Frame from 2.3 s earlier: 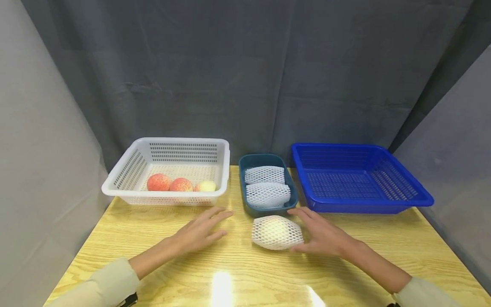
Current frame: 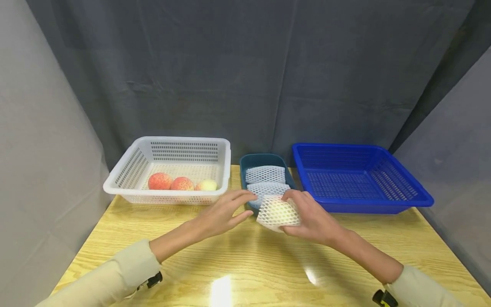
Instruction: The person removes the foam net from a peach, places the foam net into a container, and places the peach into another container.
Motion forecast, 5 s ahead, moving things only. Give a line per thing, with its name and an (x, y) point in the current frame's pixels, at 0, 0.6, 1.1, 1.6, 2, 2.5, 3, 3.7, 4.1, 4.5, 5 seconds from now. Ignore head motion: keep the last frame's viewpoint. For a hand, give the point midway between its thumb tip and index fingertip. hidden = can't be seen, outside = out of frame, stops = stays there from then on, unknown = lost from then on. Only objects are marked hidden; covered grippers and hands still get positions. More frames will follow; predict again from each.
pale yellow peach: (281, 213) (276, 215) (273, 214) (270, 215) (265, 209) (253, 200) (247, 192) (230, 183) (226, 181) (220, 177) (212, 172)
white foam net: (278, 213) (273, 215) (273, 215) (271, 217) (270, 211) (273, 203) (272, 193) (266, 178) (267, 172) (265, 171) (263, 174)
left hand: (262, 205) (267, 210) (272, 214) (272, 217) (267, 211) (262, 200) (254, 192) (237, 184) (233, 181) (229, 178) (222, 170)
right hand: (288, 213) (282, 215) (282, 214) (279, 215) (280, 209) (285, 203) (285, 193) (284, 176) (287, 172) (285, 170) (278, 177)

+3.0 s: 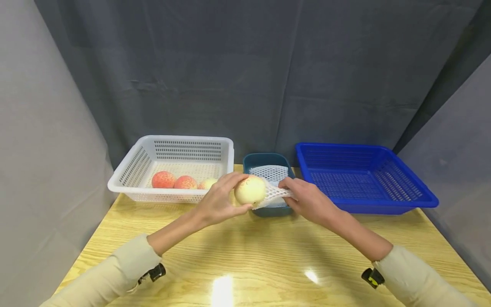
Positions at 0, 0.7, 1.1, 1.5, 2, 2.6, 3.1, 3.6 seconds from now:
pale yellow peach: (250, 191) (233, 183) (229, 180) (223, 176) (215, 171) (212, 161) stops
white foam net: (275, 193) (269, 177) (270, 172) (269, 170) (266, 173) (266, 176) (262, 177) (262, 177)
left hand: (257, 191) (240, 183) (236, 180) (232, 177) (225, 170) (220, 161) stops
right hand: (288, 193) (287, 176) (290, 172) (288, 170) (281, 177) (274, 184) (271, 181) (263, 179)

